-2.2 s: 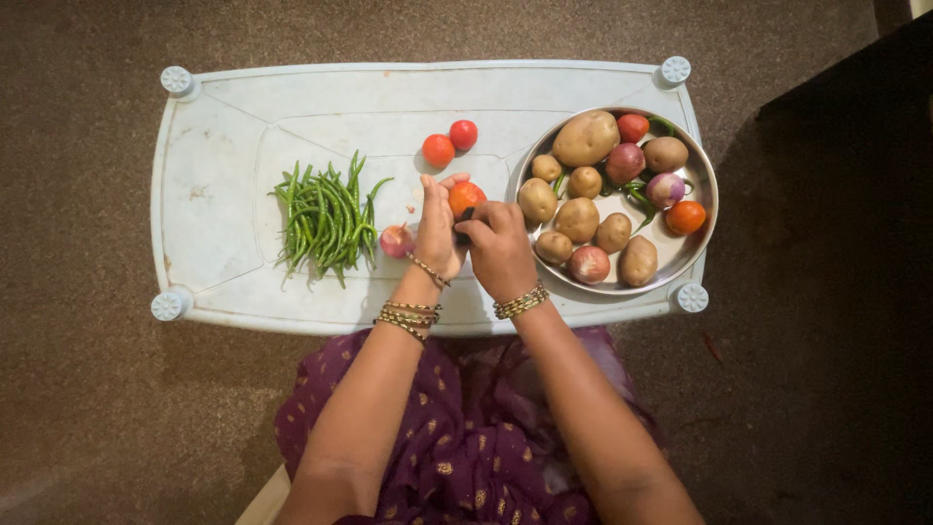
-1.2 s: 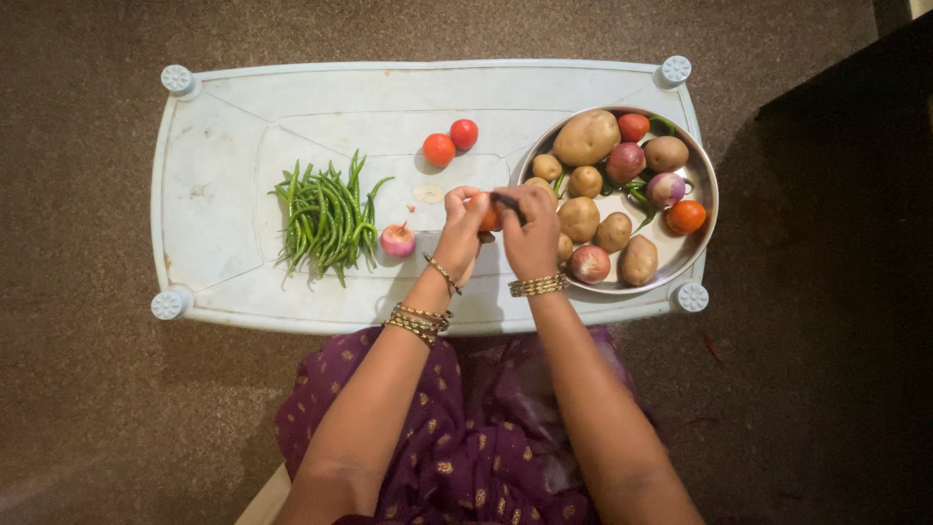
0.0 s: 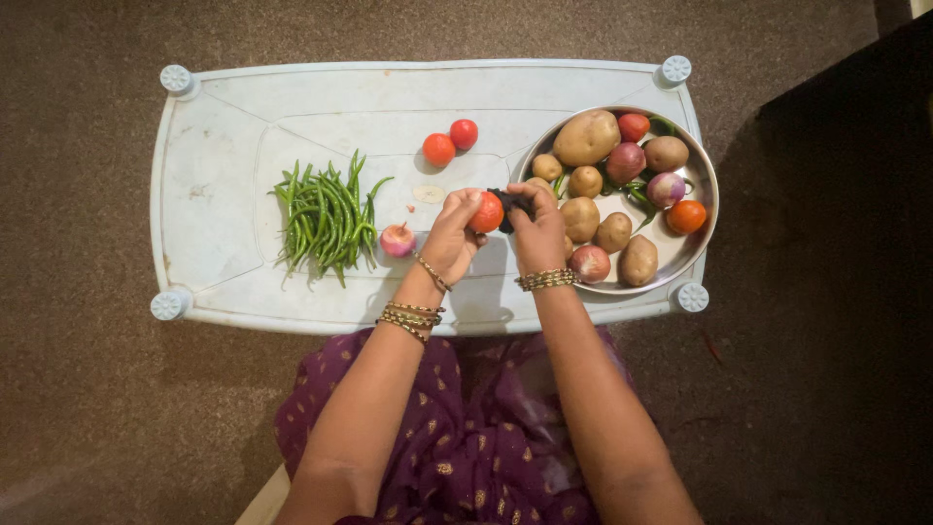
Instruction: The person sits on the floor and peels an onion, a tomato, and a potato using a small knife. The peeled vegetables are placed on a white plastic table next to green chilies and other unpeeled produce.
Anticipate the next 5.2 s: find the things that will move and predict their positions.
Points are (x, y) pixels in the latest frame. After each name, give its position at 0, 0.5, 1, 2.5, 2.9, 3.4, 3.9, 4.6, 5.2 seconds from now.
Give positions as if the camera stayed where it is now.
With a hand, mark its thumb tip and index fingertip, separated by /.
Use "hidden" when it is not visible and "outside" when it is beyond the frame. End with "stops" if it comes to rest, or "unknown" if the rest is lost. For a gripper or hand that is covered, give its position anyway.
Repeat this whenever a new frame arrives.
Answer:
orange-red tomato: (485, 213) (460, 198) (477, 210) (477, 214) (465, 206) (484, 221) (468, 200) (478, 238) (421, 114)
small black scrubbing pad: (510, 206) (467, 223) (506, 209) (503, 219) (475, 229) (498, 206) (473, 219) (549, 192) (656, 189)
left hand: (470, 193)/(477, 192) (439, 183)/(454, 178) (467, 193)/(477, 189) (472, 204)/(458, 186) (444, 192)/(456, 180) (464, 192)/(483, 190) (443, 186)/(459, 181) (486, 245)/(474, 219) (432, 120)/(407, 103)
right hand: (509, 210)/(507, 193) (475, 235)/(465, 219) (500, 206)/(497, 194) (497, 209)/(496, 208) (480, 239)/(476, 221) (502, 213)/(495, 196) (479, 235)/(472, 218) (537, 194)/(539, 180) (652, 187)/(668, 173)

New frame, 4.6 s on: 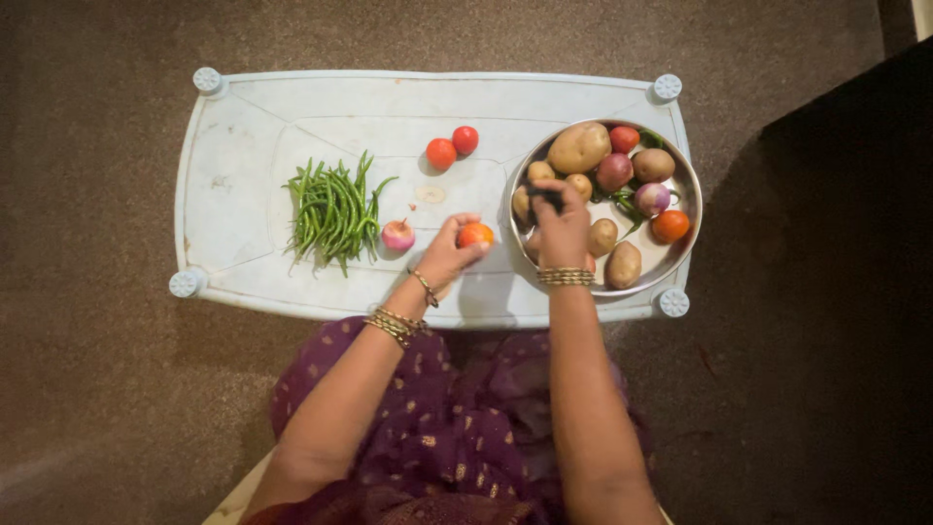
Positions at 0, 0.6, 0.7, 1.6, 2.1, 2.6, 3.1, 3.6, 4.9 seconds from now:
orange-red tomato: (475, 238) (428, 121) (431, 123) stops
small round potato: (579, 187) (579, 187) (579, 187) (584, 175) (572, 166) (488, 215) (465, 198) hidden (468, 199)
small black scrubbing pad: (545, 197) (648, 196) (656, 194) (673, 195) (641, 178) (518, 200) (472, 211) (474, 204) (504, 200)
left hand: (485, 247)/(476, 222) (440, 127)/(417, 110) (442, 130)/(421, 113) (587, 200)/(570, 173) (572, 185)/(560, 154) (467, 199)/(490, 196) (435, 179)/(479, 180) (451, 185)/(486, 181) (460, 189)/(473, 181)
right hand: (534, 198)/(536, 185) (644, 194)/(660, 182) (652, 192)/(668, 181) (672, 191)/(687, 180) (629, 176)/(646, 164) (517, 202)/(518, 189) (476, 231)/(468, 216) (482, 217)/(472, 201) (503, 205)/(502, 192)

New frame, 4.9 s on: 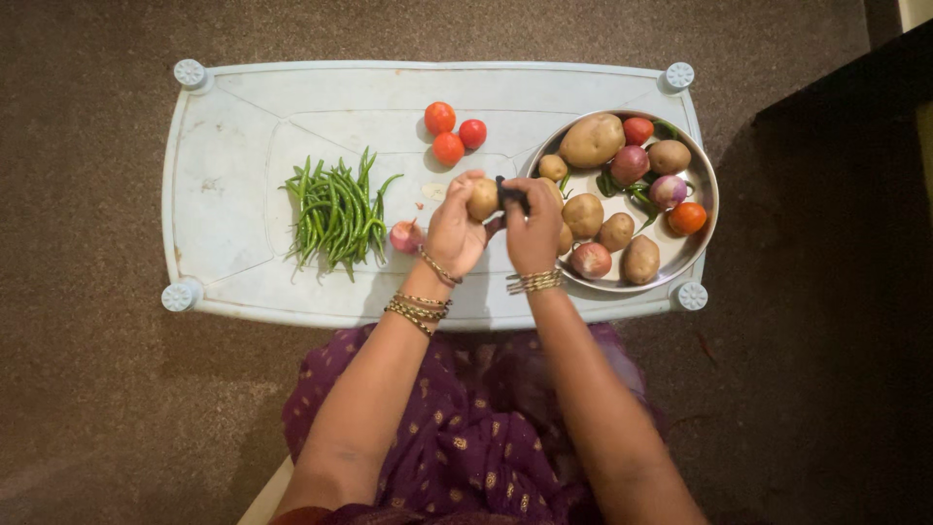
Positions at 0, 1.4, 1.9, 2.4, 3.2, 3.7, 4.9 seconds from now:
small round potato: (483, 198) (493, 212) (472, 191) (489, 202) (467, 189) (499, 208) (499, 208)
small black scrubbing pad: (512, 197) (517, 194) (472, 210) (517, 195) (477, 208) (524, 193) (521, 192)
left hand: (466, 186)/(478, 177) (488, 196)/(487, 183) (450, 178)/(466, 172) (487, 194)/(487, 180) (444, 178)/(463, 174) (501, 200)/(501, 189) (486, 194)/(489, 177)
right hand: (510, 202)/(510, 188) (508, 195)/(508, 189) (484, 230)/(470, 212) (512, 193)/(509, 183) (483, 223)/(477, 206) (516, 192)/(514, 183) (518, 192)/(516, 181)

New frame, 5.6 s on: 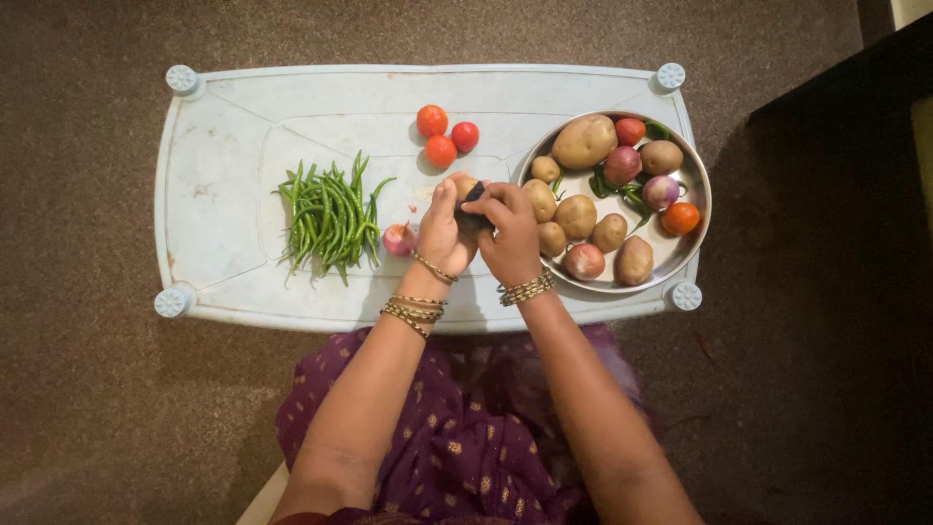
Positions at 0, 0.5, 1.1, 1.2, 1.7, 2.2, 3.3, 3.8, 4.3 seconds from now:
small round potato: (464, 190) (475, 198) (479, 202) (480, 203) (483, 206) (464, 192) (460, 187) (463, 194) (489, 206)
small black scrubbing pad: (472, 206) (505, 197) (477, 205) (486, 210) (507, 195) (464, 207) (466, 206) (489, 206) (513, 196)
left hand: (443, 181)/(463, 173) (451, 183)/(475, 176) (451, 186)/(478, 183) (459, 189)/(480, 185) (469, 190)/(477, 181) (428, 177)/(463, 173) (444, 179)/(459, 175) (436, 177)/(458, 172) (477, 192)/(487, 186)
right hand: (484, 225)/(469, 206) (500, 198)/(499, 189) (485, 222)/(475, 200) (494, 219)/(483, 195) (503, 195)/(501, 184) (472, 227)/(457, 210) (476, 226)/(464, 202) (494, 216)/(488, 201) (508, 194)/(509, 184)

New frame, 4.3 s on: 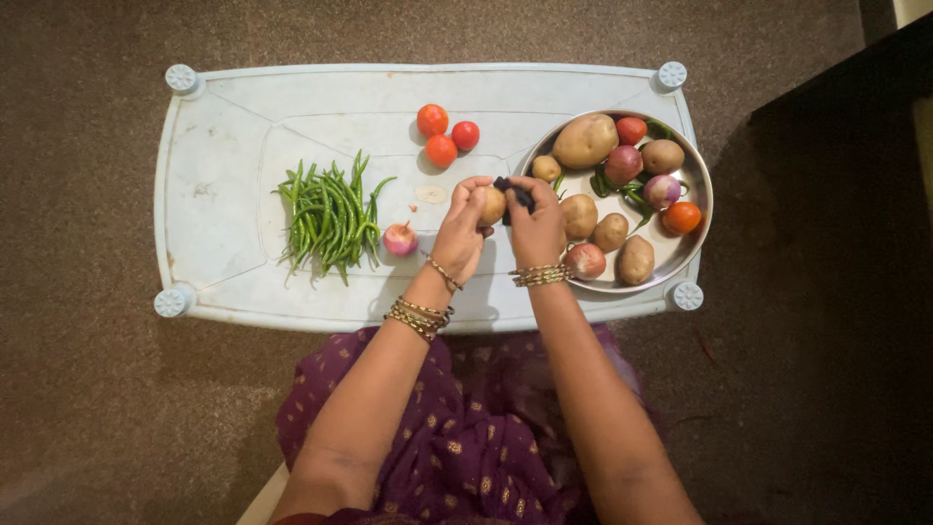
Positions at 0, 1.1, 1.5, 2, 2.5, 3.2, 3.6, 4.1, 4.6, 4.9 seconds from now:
small round potato: (490, 204) (493, 205) (481, 207) (487, 204) (486, 209) (463, 187) (494, 204) (462, 190) (487, 207) (498, 210)
small black scrubbing pad: (513, 194) (518, 192) (487, 193) (513, 195) (495, 190) (475, 195) (516, 191) (467, 206) (496, 195) (518, 191)
left hand: (478, 190)/(487, 184) (506, 209)/(481, 173) (499, 215)/(466, 161) (506, 220)/(476, 161) (474, 188)/(482, 179) (441, 178)/(460, 170) (501, 203)/(494, 186) (445, 181)/(456, 172) (467, 189)/(480, 180) (495, 202)/(500, 188)
right hand: (508, 192)/(510, 182) (514, 194)/(509, 184) (488, 211)/(484, 201) (506, 193)/(502, 184) (490, 200)/(494, 191) (475, 208)/(474, 200) (515, 190)/(512, 180) (466, 224)/(466, 212) (495, 207)/(491, 192) (514, 191)/(515, 183)

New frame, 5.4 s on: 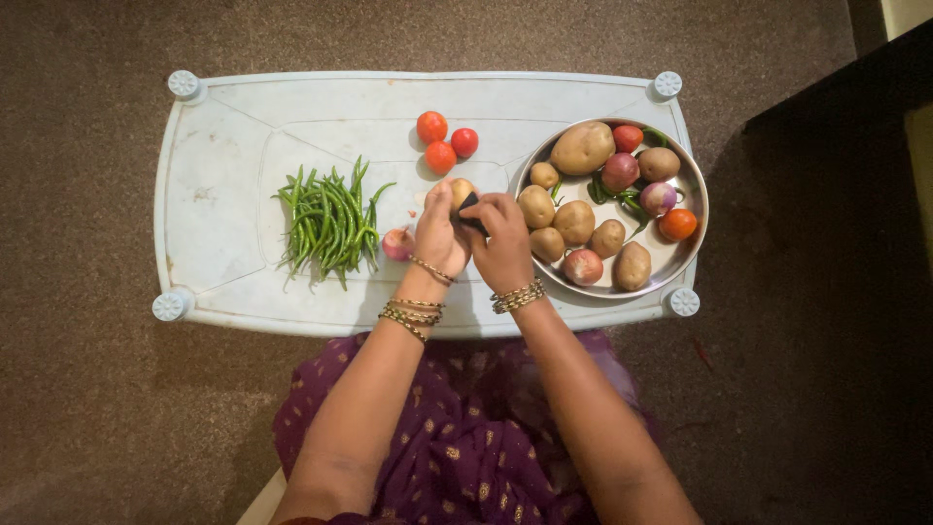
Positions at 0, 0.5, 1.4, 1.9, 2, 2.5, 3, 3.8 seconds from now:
small round potato: (461, 194) (478, 205) (460, 192) (475, 207) (488, 211) (462, 191) (487, 214) (462, 195)
small black scrubbing pad: (469, 210) (503, 202) (465, 210) (492, 198) (503, 194) (461, 213) (504, 193) (480, 199)
left hand: (440, 184)/(457, 181) (454, 193)/(471, 186) (436, 183)/(453, 178) (455, 191)/(471, 186) (472, 196)/(485, 191) (441, 187)/(459, 178) (488, 207)/(485, 191) (443, 184)/(466, 177)
right hand: (469, 226)/(469, 213) (500, 203)/(503, 191) (467, 227)/(463, 214) (493, 206)/(492, 195) (506, 197)/(506, 186) (463, 229)/(461, 220) (506, 196)/(506, 188) (479, 212)/(478, 205)

